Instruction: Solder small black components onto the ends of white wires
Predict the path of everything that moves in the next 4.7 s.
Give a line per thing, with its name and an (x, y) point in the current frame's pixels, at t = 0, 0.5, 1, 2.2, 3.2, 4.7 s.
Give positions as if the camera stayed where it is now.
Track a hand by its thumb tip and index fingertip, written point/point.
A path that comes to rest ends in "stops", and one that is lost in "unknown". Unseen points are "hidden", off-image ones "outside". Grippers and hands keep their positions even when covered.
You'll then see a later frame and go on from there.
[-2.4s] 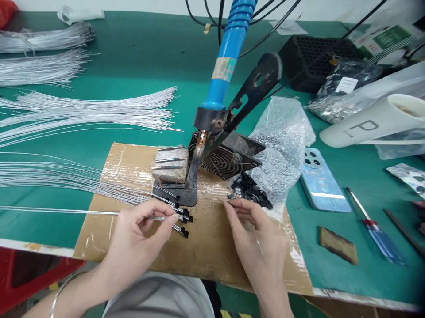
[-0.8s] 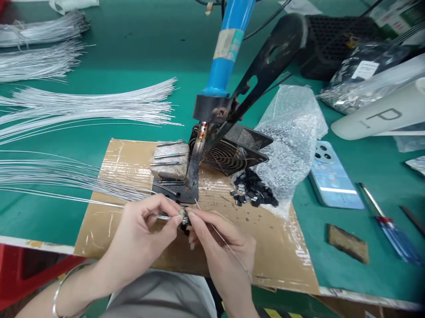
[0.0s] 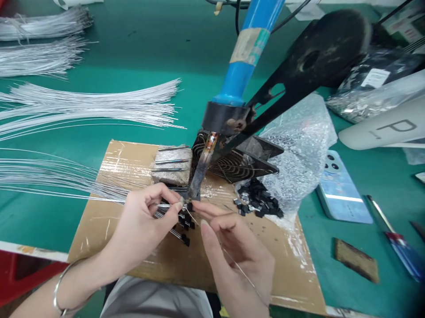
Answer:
pair of white wires: (92, 198) (94, 192) (93, 190) (90, 189) (89, 190) (86, 190)
thin silver solder wire: (227, 254) (229, 244) (231, 244) (231, 247) (229, 249) (225, 249)
right hand: (206, 219)/(206, 238) (205, 213)/(207, 230) (208, 212)/(211, 232) (205, 214)/(209, 231) (203, 216)/(206, 232) (201, 215)/(203, 228)

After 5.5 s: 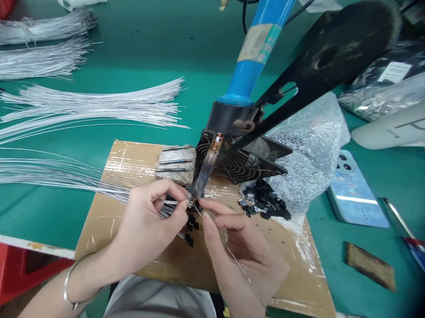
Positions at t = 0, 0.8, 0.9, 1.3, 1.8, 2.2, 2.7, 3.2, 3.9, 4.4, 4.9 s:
small black component: (196, 203) (196, 204) (196, 204) (196, 204) (196, 205) (195, 205) (195, 206) (194, 205) (194, 206) (191, 212) hidden
thin silver solder wire: (230, 252) (230, 252) (230, 252) (228, 252) (227, 252) (226, 253) (226, 253) (227, 255) (226, 256) (256, 221) (307, 236)
left hand: (183, 201)/(186, 208) (183, 203)/(186, 210) (183, 203)/(186, 211) (184, 202)/(187, 210) (183, 202)/(186, 210) (182, 204)/(186, 212) (183, 204)/(185, 212) (183, 204)/(185, 214) (183, 204)/(185, 212) (176, 208)/(179, 216) (122, 132)/(129, 135)
right hand: (204, 216)/(207, 230) (203, 215)/(205, 227) (203, 215)/(205, 227) (200, 219)/(204, 227) (200, 217)/(203, 226) (201, 217)/(202, 226) (200, 218)/(201, 225) (200, 217)/(201, 225) (200, 218)/(199, 224) (263, 215)/(251, 216) (322, 230)/(290, 222)

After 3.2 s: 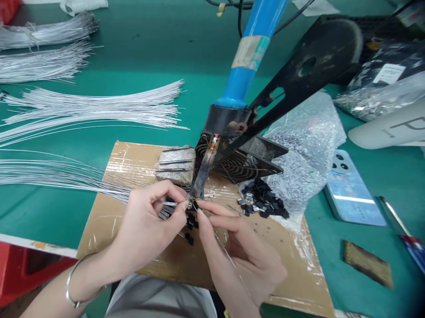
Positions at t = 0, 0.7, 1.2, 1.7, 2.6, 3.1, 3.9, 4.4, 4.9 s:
thin silver solder wire: (225, 252) (225, 253) (254, 219) (304, 234) (287, 227) hidden hidden hidden hidden
pair of white wires: hidden hidden hidden hidden hidden hidden hidden (83, 105) (101, 247)
left hand: (183, 203)/(185, 212) (183, 202)/(185, 211) (176, 207)/(179, 215) (123, 134)/(130, 137) (113, 117)/(115, 113) (134, 131)/(133, 121) (127, 128)/(124, 117) (87, 105)/(93, 111) (84, 234)/(76, 256)
right hand: (199, 216)/(200, 223) (199, 217)/(199, 222) (261, 213)/(249, 215) (318, 228)/(288, 221) (292, 221)/(273, 222) (285, 218)/(273, 222) (279, 220)/(270, 223) (283, 220)/(272, 223) unknown

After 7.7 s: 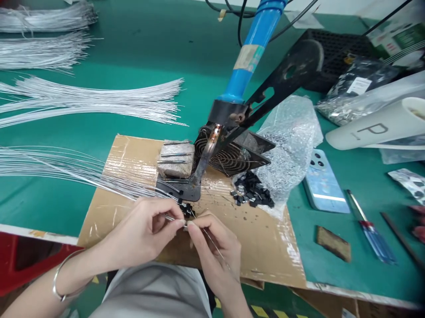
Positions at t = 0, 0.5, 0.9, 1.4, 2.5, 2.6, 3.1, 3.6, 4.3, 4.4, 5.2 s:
thin silver solder wire: (211, 238) (211, 238) (231, 217) (217, 231) (214, 227) (214, 227) (217, 230) (220, 227) (216, 229) stops
pair of white wires: (106, 187) (107, 192) (100, 194) (103, 197) (100, 197) (100, 197) (97, 202) (95, 207) (96, 206) stops
left hand: (181, 219)/(178, 233) (183, 225)/(184, 235) (181, 210)/(177, 223) (184, 211)/(179, 223) (182, 214)/(180, 227) (182, 213)/(181, 226) (181, 211)/(180, 225) (181, 206)/(180, 219) (181, 210)/(180, 223) (181, 210)/(180, 222) (181, 212)/(183, 226)
right hand: (190, 224)/(190, 241) (194, 224)/(193, 240) (250, 212)/(214, 216) (191, 215)/(185, 213) (193, 216)/(187, 221) (193, 215)/(187, 221) (194, 212)/(187, 217) (200, 209)/(188, 208) (191, 214)/(186, 216) (191, 214)/(187, 217) (194, 215)/(190, 222)

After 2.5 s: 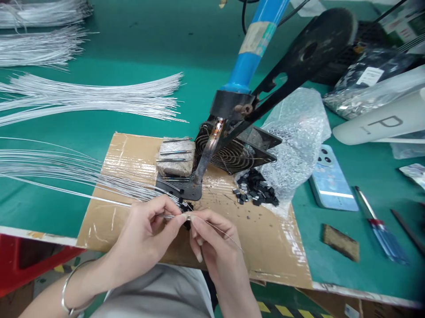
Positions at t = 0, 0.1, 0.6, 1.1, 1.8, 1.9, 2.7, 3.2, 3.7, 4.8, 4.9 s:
thin silver solder wire: (216, 228) (216, 228) (219, 231) (223, 228) (218, 230) (218, 230) (218, 228) (221, 227) (218, 231) (276, 244) (281, 242)
pair of white wires: (96, 198) (96, 198) (93, 204) (91, 209) (92, 208) (93, 208) (93, 206) stops
left hand: (183, 214)/(181, 228) (182, 213)/(181, 227) (181, 211)/(181, 226) (181, 206)/(181, 220) (181, 210)/(181, 224) (182, 210)/(181, 222) (181, 213)/(183, 226) (181, 215)/(184, 228) (183, 212)/(182, 225) (178, 208)/(182, 215) (178, 208)/(181, 214)
right hand: (194, 216)/(187, 221) (194, 216)/(188, 222) (195, 213)/(188, 218) (201, 210)/(188, 208) (192, 214)/(187, 216) (192, 214)/(187, 217) (195, 216)/(191, 223) (194, 218)/(193, 228) (197, 216)/(192, 219) (241, 201)/(244, 201) (240, 204)/(244, 202)

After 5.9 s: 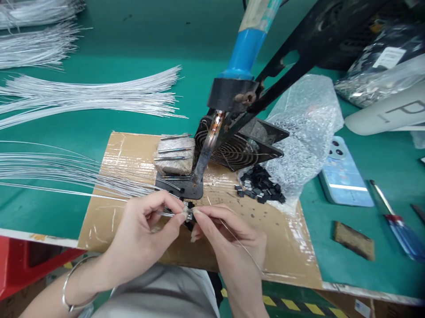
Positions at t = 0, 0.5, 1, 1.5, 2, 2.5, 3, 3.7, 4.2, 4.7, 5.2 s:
pair of white wires: (92, 195) (93, 195) (94, 193) (95, 186) (97, 182) (97, 181) (96, 180) (94, 181) stops
small black component: (191, 212) (191, 213) (194, 209) (193, 195) (194, 189) stops
left hand: (182, 211)/(184, 222) (181, 213)/(183, 224) (184, 206)/(185, 215) (183, 194)/(183, 202) (183, 188)/(185, 194) stops
right hand: (194, 211)/(193, 214) (194, 212)/(193, 215) (222, 209)/(205, 194) (208, 207)/(210, 225) (207, 201)/(211, 217) (209, 202)/(213, 218) (210, 201)/(213, 218) (208, 201)/(211, 216) stops

